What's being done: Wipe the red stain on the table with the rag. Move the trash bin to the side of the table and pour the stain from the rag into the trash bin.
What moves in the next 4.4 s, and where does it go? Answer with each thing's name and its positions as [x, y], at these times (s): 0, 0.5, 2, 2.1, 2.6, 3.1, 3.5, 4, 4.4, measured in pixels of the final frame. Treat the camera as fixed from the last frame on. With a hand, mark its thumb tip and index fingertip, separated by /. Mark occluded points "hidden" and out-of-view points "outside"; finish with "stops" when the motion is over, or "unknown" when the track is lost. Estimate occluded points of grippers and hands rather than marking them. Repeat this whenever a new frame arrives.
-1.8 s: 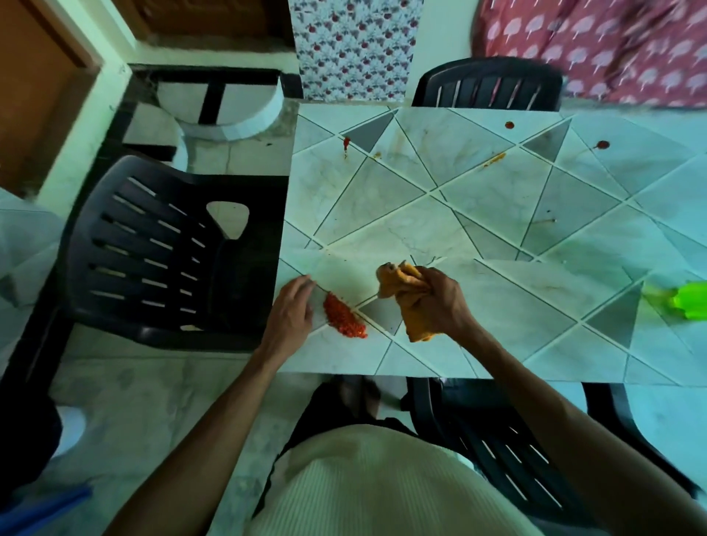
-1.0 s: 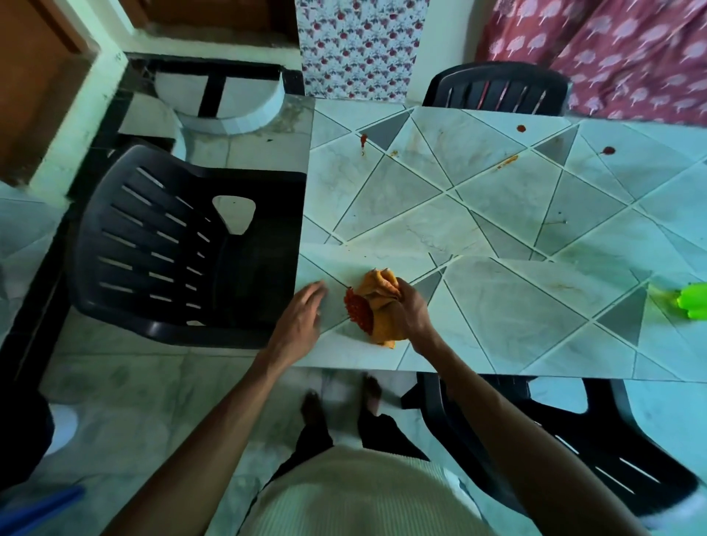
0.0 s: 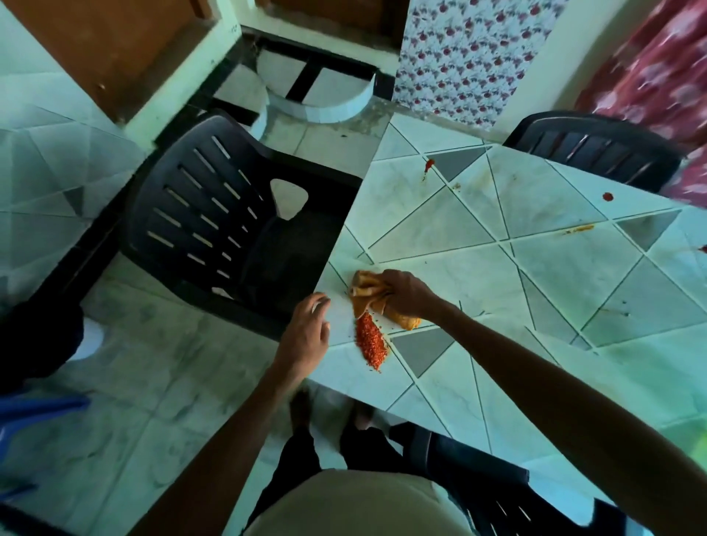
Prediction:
orange rag: [376, 295] [427, 308] [397, 321] [412, 319] [394, 343] [360, 319] [108, 334] outside outside
left hand: [327, 320]/[328, 297] [330, 330]/[329, 304] [330, 335]/[329, 308] [331, 335]/[329, 309] [334, 335]/[328, 313] [276, 324]/[281, 313] [17, 361]/[27, 350] outside outside
right hand: [386, 299]/[379, 288] [428, 308]/[430, 298] [399, 320]/[400, 309] [415, 318]/[418, 317] [399, 336]/[395, 331] [375, 300]/[367, 299] [106, 314]/[114, 314] outside outside

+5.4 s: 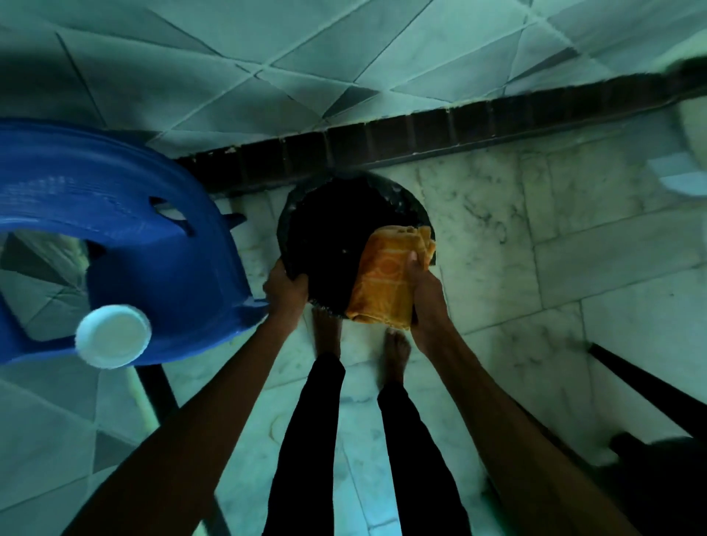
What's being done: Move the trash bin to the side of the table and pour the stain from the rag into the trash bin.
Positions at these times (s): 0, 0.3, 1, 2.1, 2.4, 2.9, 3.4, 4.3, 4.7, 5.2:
orange rag: [387, 276] [511, 453] outside outside outside outside outside outside outside outside
trash bin with black liner: [348, 243] [404, 348] outside outside outside outside outside outside outside outside
left hand: [303, 279]/[297, 258] [324, 398]/[323, 350] outside outside outside outside outside outside outside outside
right hand: [409, 255]/[395, 260] [585, 438]/[525, 412] outside outside outside outside outside outside outside outside

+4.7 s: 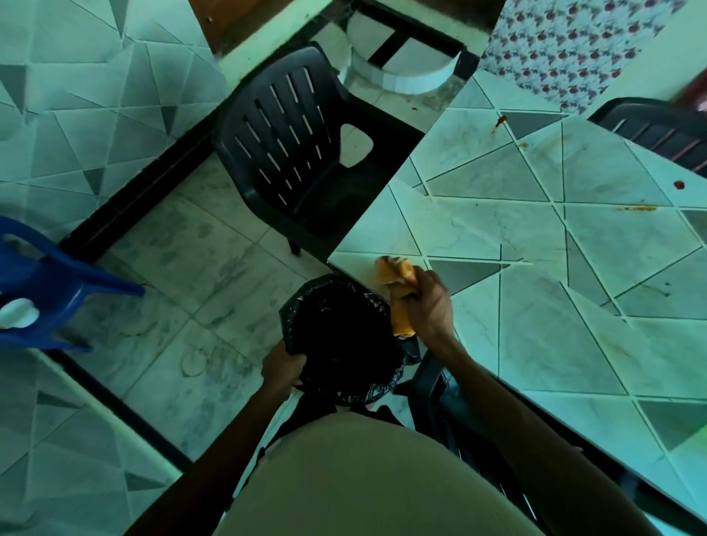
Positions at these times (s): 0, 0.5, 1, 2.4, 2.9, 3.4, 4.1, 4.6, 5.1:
orange rag: [398, 287] [404, 290] [318, 267] [66, 153] [103, 189] [120, 204] [97, 185] [7, 107] [88, 142]
trash bin with black liner: [346, 339] [337, 336] [324, 334] [68, 193] [113, 212] [120, 223] stops
left hand: [304, 358]/[298, 345] [296, 354]/[292, 341] [275, 334]/[267, 315] [33, 212]/[28, 215] [91, 230]/[93, 237] [107, 242]/[101, 243] [86, 224]/[87, 234] outside/[7, 111] [84, 114]/[94, 122]
right hand: [407, 287]/[405, 278] [399, 319]/[410, 287] [322, 284]/[324, 261] [42, 118]/[74, 146] [96, 170]/[107, 184] [115, 190]/[122, 201] [94, 169]/[100, 181] outside/[32, 103] [79, 145]/[115, 132]

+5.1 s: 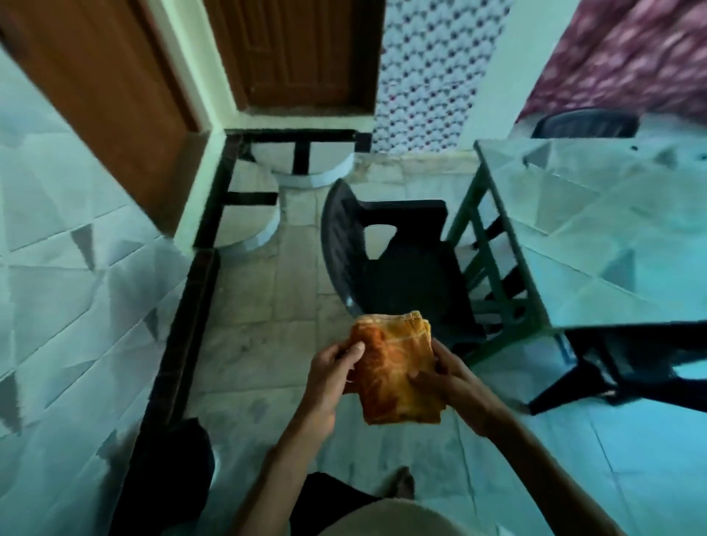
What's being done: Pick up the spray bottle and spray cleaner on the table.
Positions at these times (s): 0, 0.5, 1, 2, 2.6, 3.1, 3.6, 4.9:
orange rag: [395, 368] [671, 348] outside outside outside outside outside outside
left hand: [364, 347]/[367, 349] [663, 315]/[629, 318] outside outside outside unknown
right hand: [410, 376]/[407, 341] [692, 367]/[687, 334] outside outside outside outside outside outside

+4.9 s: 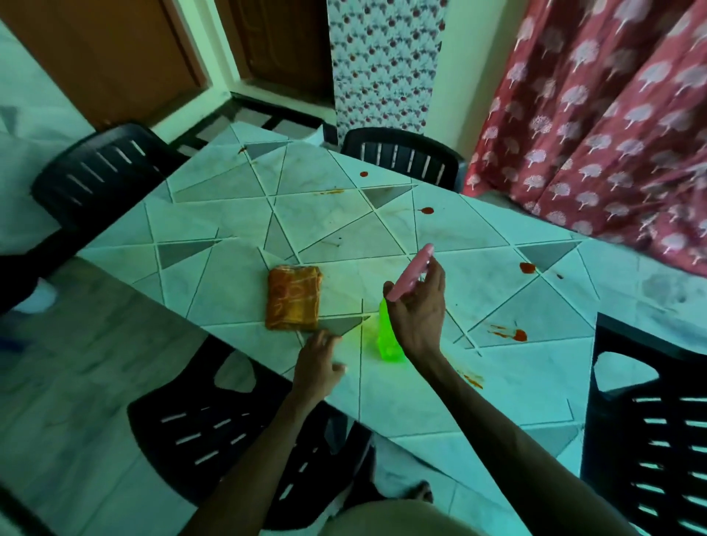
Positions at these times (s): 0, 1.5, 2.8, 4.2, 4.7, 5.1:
green spray bottle: [394, 320] [388, 262] [564, 346] [452, 288] [397, 272] [388, 292]
left hand: [342, 369]/[338, 342] [327, 277]/[320, 261] [470, 298]/[463, 264] [426, 250]/[411, 230] [389, 253]/[370, 235] [376, 259]/[351, 244]
right hand: [385, 286]/[420, 259] [394, 211]/[407, 186] [607, 278]/[602, 274] [493, 236]/[501, 228] [426, 216]/[428, 206] [391, 226]/[386, 217]

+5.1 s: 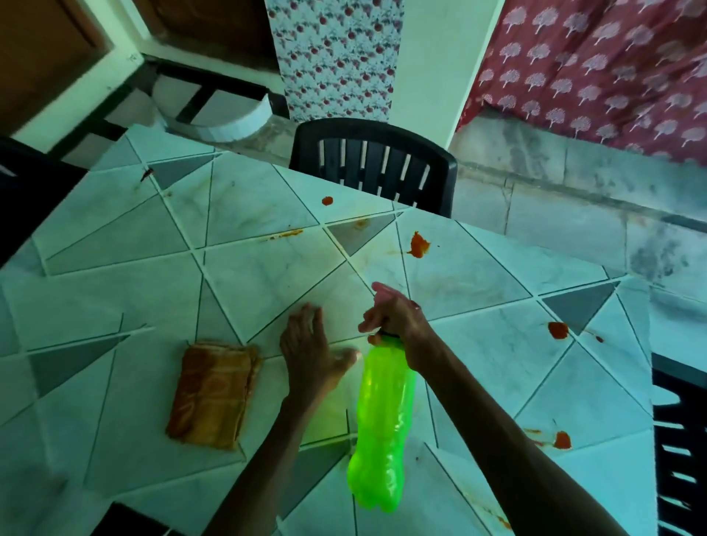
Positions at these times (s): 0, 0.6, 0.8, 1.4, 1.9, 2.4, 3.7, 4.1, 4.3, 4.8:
green spray bottle: [383, 414] [467, 483] [495, 508] outside outside outside outside outside outside outside
left hand: [359, 350]/[319, 317] [373, 360]/[325, 325] [413, 377]/[368, 335] [517, 445]/[478, 380] [504, 451]/[478, 400] [446, 464]/[401, 405] [372, 497]/[310, 442] outside/[445, 475] outside/[491, 496] outside/[513, 522]
right hand: [377, 312]/[368, 291] [450, 363]/[438, 344] [499, 388]/[489, 359] [669, 501]/[660, 453] outside/[681, 535] [581, 512]/[568, 479] [465, 497]/[444, 482] outside outside outside

